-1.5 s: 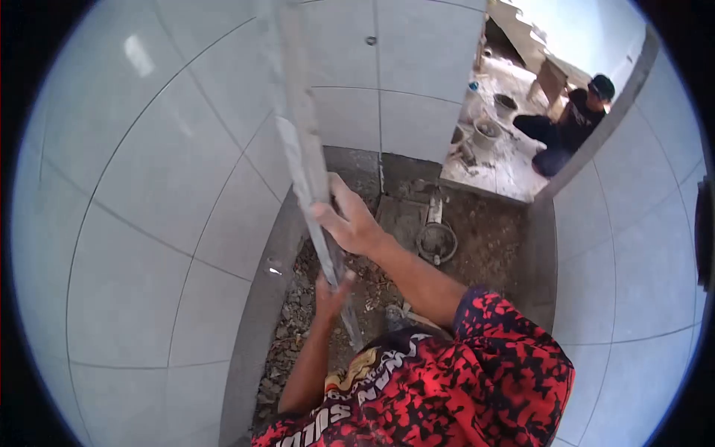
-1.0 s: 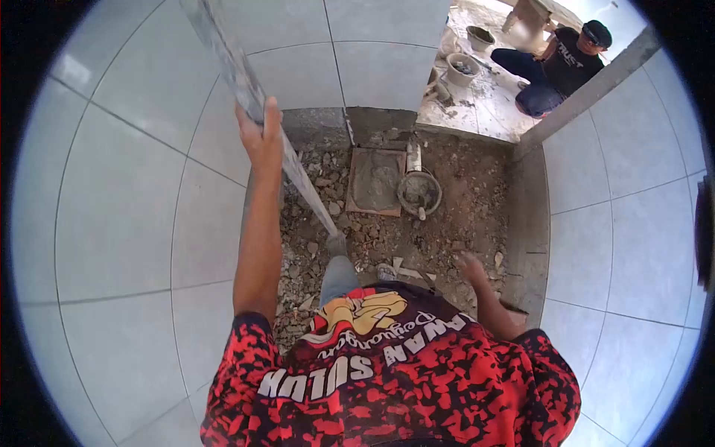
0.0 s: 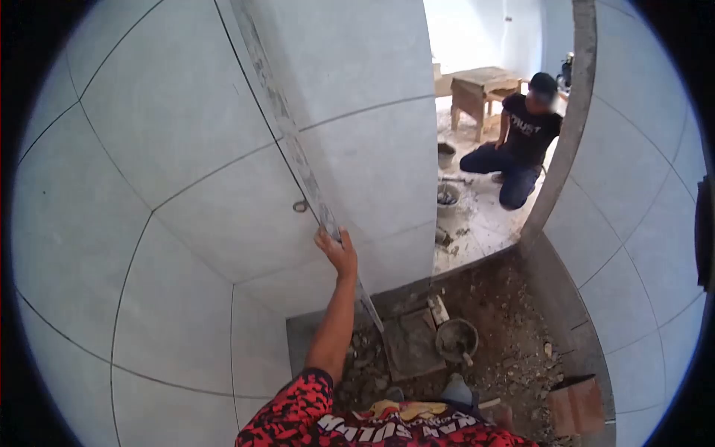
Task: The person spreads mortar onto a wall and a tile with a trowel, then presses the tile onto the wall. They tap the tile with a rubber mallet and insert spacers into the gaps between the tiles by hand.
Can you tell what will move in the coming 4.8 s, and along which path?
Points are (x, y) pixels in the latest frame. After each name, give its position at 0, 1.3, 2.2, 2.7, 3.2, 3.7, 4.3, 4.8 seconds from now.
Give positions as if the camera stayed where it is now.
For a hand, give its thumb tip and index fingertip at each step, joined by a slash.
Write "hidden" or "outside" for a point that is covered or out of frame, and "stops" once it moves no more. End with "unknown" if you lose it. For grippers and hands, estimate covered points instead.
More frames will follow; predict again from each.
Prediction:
long metal straightedge: (307, 184) (341, 225) (361, 241) (386, 231) (392, 231) (397, 232) (379, 242) (379, 240)
left hand: (343, 229)/(324, 224) (351, 216)/(315, 214) (364, 223)/(331, 217) (391, 216)/(358, 212) (398, 216)/(365, 214) (401, 216)/(371, 210) (393, 215)/(367, 213) (402, 210)/(373, 211)
right hand: (491, 409)/(495, 408) (527, 382)/(528, 380) (495, 386)/(499, 391) (496, 360)/(497, 362) (493, 380)/(496, 381) (443, 320)/(438, 325) (401, 275)/(401, 281) (403, 278)/(402, 282)

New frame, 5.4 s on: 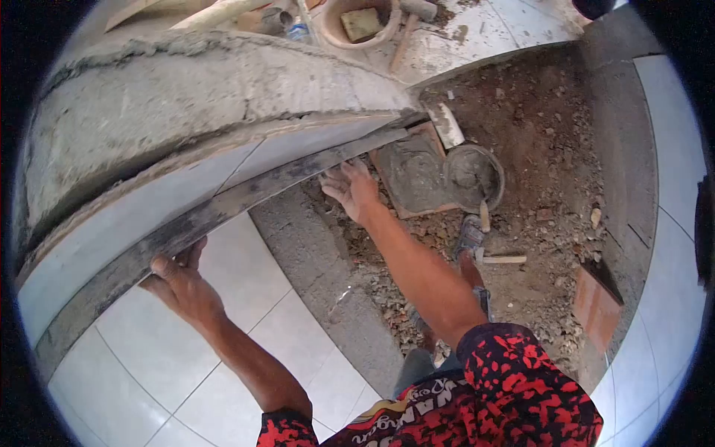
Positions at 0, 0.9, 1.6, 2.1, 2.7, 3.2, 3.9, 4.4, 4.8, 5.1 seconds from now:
long metal straightedge: (195, 223) (212, 213) (197, 199) (191, 131) (155, 246) (154, 227) (313, 271) stops
left hand: (151, 261)/(127, 251) (150, 257)/(127, 252) (156, 259)/(137, 246) (160, 253)/(145, 228) (202, 365)/(193, 348) (235, 321)/(226, 313) (331, 334)/(332, 326) (366, 356)/(369, 351) (379, 331)/(382, 331) (381, 231)/(385, 230)
right hand: (344, 166)/(353, 159) (444, 257)/(444, 251) (478, 276)/(480, 268) (530, 301)/(532, 295) (479, 310)/(483, 301) (426, 304)/(434, 292) (410, 372)/(413, 362) (417, 373)/(421, 366) (454, 299)/(458, 290) (468, 228)/(473, 223)

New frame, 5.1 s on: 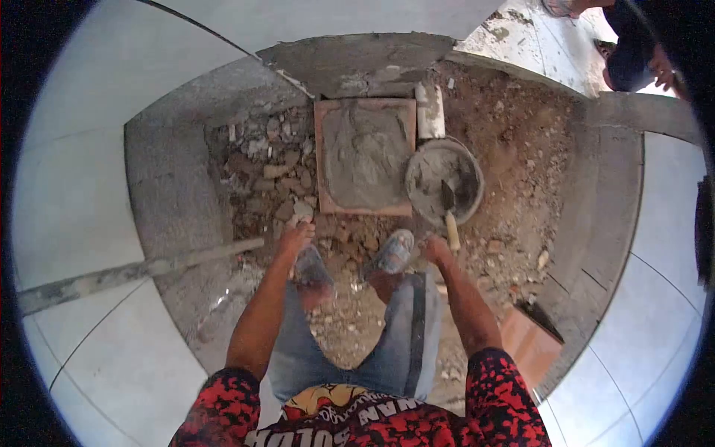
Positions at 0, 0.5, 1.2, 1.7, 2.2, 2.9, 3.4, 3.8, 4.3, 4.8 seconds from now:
gray mortar bucket: (444, 181) (444, 181) (465, 203) (458, 200) stops
wooden-handled trowel: (449, 213) (449, 213) (449, 213) (470, 222) (465, 222) (439, 223) (449, 221) (471, 225) (423, 131) (427, 68)
left hand: (306, 219)/(310, 221) (308, 162)/(308, 160) (312, 157)/(310, 159) (315, 154)/(310, 156) (318, 155)/(312, 156) (318, 153)/(313, 155) (319, 154)/(314, 156) (321, 155)/(320, 156) (320, 153)/(319, 160) (327, 155)/(324, 157)
right hand: (421, 245)/(426, 240) (496, 205)/(483, 199) (511, 206)/(508, 206) (472, 240)/(482, 237) (481, 243)/(480, 229) (426, 240)/(439, 237) (426, 241)/(443, 240) (445, 239)/(459, 241) (424, 172)/(436, 160) (440, 105)/(448, 76)

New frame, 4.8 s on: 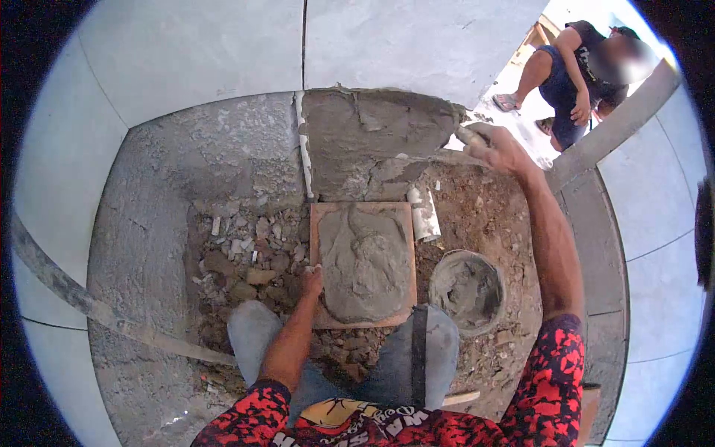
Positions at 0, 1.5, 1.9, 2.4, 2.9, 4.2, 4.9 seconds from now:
gray mortar bucket: (466, 292) (466, 292) (466, 292) (466, 292) (467, 293) (528, 277) (529, 274)
wooden-handled trowel: (452, 127) (391, 96) (428, 120) (511, 280) (534, 299) stops
left hand: (321, 265)/(316, 270) (322, 264)/(312, 266) (321, 263)/(309, 268) (311, 264)/(309, 269) (356, 257)/(344, 256) (518, 253)/(518, 266) (338, 261)/(343, 265)
right hand: (471, 151)/(469, 133) (419, 117)/(421, 97) (443, 131)/(445, 114) (532, 298)/(536, 287) (505, 285)/(505, 286) (557, 296)/(554, 289) (464, 331)/(461, 331)

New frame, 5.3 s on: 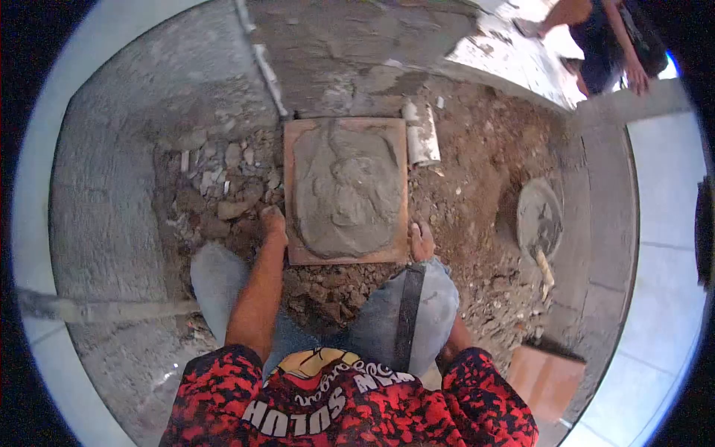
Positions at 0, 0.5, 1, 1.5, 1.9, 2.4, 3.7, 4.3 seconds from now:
left hand: (272, 207)/(274, 210) (286, 212)/(287, 213) (298, 209)/(296, 210) (304, 207)/(299, 206) (292, 212)/(284, 204) outside unknown
right hand: (416, 227)/(419, 221) (405, 223)/(406, 220) (428, 241)/(426, 234) (490, 253)/(494, 245) (490, 168)/(487, 164) (489, 45)/(492, 39) (490, 6)/(489, 4) outside

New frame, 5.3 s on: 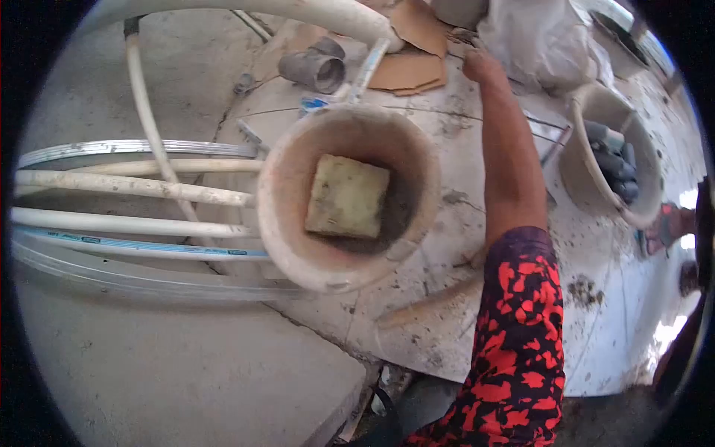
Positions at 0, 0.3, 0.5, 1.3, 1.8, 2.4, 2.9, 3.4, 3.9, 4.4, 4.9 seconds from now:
mortar-covered tile: (325, 388) (325, 388) (325, 388) (325, 388) (325, 388) (325, 388) (325, 388) (325, 388) (325, 388) (325, 388) (337, 376)
small container of spacers: (460, 42) (460, 55) (467, 95) (490, 396) (494, 402) hidden hidden hidden outside stops
right hand: (466, 59)/(464, 54) (470, 74)/(469, 71) (483, 109)/(480, 107) (519, 373)/(517, 372) (513, 396)/(513, 391) outside outside/(359, 445) (373, 406)/(381, 405) outside (370, 440)/(382, 431) (357, 433)/(363, 428)

